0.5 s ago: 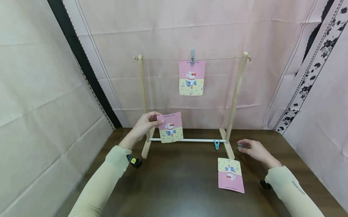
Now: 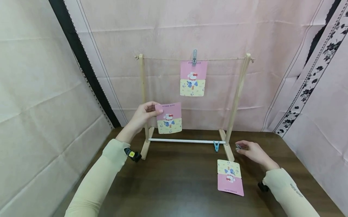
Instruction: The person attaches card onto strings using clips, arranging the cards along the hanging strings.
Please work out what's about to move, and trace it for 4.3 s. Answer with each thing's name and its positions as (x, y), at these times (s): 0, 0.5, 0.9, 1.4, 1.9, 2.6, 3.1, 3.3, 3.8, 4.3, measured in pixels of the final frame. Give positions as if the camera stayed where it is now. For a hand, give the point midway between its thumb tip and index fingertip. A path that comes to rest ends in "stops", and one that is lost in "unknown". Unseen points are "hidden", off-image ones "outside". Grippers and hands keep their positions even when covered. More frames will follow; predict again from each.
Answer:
pink and yellow Hello Kitty card: (169, 119) (168, 112) (167, 104) (166, 92) (163, 81) (159, 80) stops
gray-blue clip: (239, 147) (239, 146) (241, 146) (243, 145) (244, 146) (247, 146) (249, 146) (249, 146) (250, 146) (252, 146)
left hand: (161, 110) (160, 103) (158, 95) (156, 81) (153, 68) (151, 67) (151, 67) (153, 67) (153, 66) (153, 64)
right hand: (235, 146) (236, 146) (237, 146) (239, 146) (240, 146) (243, 146) (245, 147) (246, 147) stops

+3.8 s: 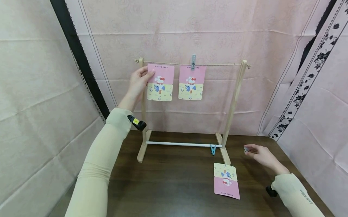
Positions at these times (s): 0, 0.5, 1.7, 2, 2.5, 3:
gray-blue clip: (246, 149) (248, 149) (260, 124) (266, 109) (274, 86) hidden
right hand: (243, 150) (244, 149) (257, 124) (263, 108) (271, 80) unknown

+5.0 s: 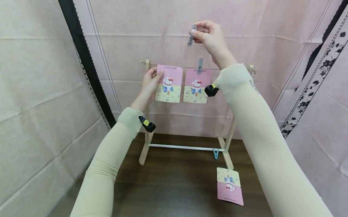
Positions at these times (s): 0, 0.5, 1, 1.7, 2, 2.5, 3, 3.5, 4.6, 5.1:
gray-blue clip: (192, 36) (177, 47) (173, 55) (171, 60) (170, 60) (170, 61) (170, 63) stops
right hand: (191, 30) (176, 40) (172, 49) (170, 53) (169, 54) (168, 55) (168, 56) stops

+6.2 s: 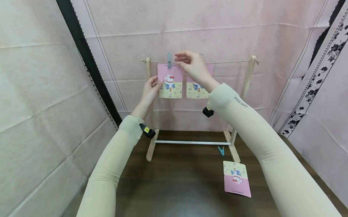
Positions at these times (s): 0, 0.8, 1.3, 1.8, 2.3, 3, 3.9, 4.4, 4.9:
left hand: (160, 79) (160, 96) (164, 107) (166, 116) (169, 122) (176, 130) (192, 141) (205, 146) (212, 151)
right hand: (175, 59) (198, 79) (213, 94) (220, 111) (227, 123) (234, 130) (249, 138) (251, 143) (251, 147)

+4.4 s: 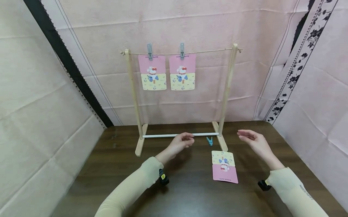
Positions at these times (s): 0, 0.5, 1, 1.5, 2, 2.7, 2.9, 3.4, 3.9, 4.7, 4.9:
pink and yellow Hello Kitty card: (224, 166) (224, 166) (224, 166) (224, 166) (224, 166) (223, 167) (222, 166) (216, 165) (206, 162) (189, 157) (186, 156)
left hand: (193, 139) (200, 144) (205, 146) (212, 149) (216, 153) (215, 156) (213, 155) (208, 154) (197, 151) (180, 146) (177, 145)
right hand: (237, 134) (238, 138) (238, 139) (238, 141) (238, 141) (237, 141) (236, 141) (235, 140) (231, 139) (221, 135) (219, 135)

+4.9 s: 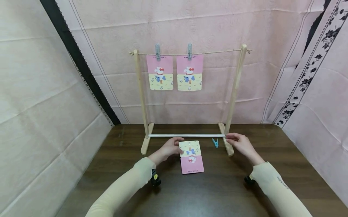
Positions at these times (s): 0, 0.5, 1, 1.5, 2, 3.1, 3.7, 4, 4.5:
pink and yellow Hello Kitty card: (191, 157) (188, 155) (187, 153) (188, 153) (188, 153) (189, 154) (191, 154) (193, 153) (197, 148)
bright blue clip: (216, 143) (216, 143) (215, 143) (214, 142) (212, 142) (221, 140) (230, 139) (234, 139) (242, 138)
left hand: (183, 146) (180, 145) (179, 143) (180, 143) (181, 143) (182, 143) (184, 142) (186, 141) (191, 136)
right hand: (225, 137) (218, 140) (215, 140) (211, 141) (210, 142) (217, 137) (226, 135) (230, 134) (238, 133)

